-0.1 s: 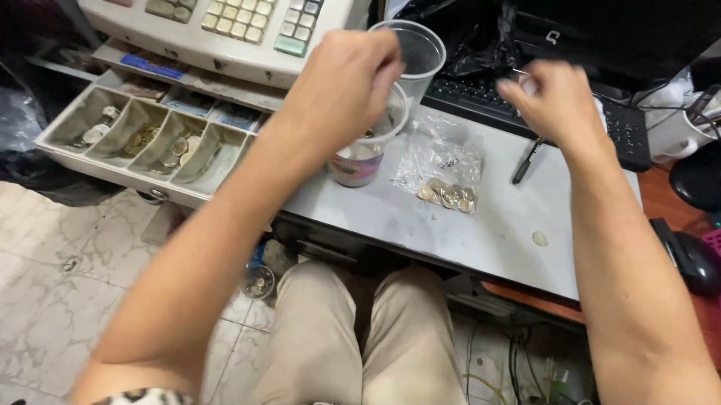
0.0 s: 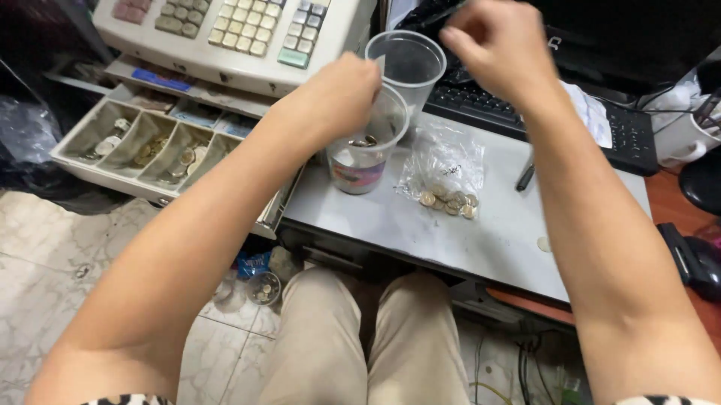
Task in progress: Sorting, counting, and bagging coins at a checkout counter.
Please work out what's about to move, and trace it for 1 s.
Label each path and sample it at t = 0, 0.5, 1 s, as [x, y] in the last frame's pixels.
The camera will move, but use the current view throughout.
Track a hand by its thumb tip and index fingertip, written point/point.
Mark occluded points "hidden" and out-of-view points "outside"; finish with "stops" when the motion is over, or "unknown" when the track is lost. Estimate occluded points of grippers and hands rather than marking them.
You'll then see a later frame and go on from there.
small white paper slip: [380, 64] [395, 77] [415, 94]
left hand: [360, 99]/[363, 104] [361, 145]/[369, 134] [419, 84]/[427, 72]
right hand: [448, 45]/[454, 45] [391, 79]/[396, 80] [451, 71]/[442, 65]

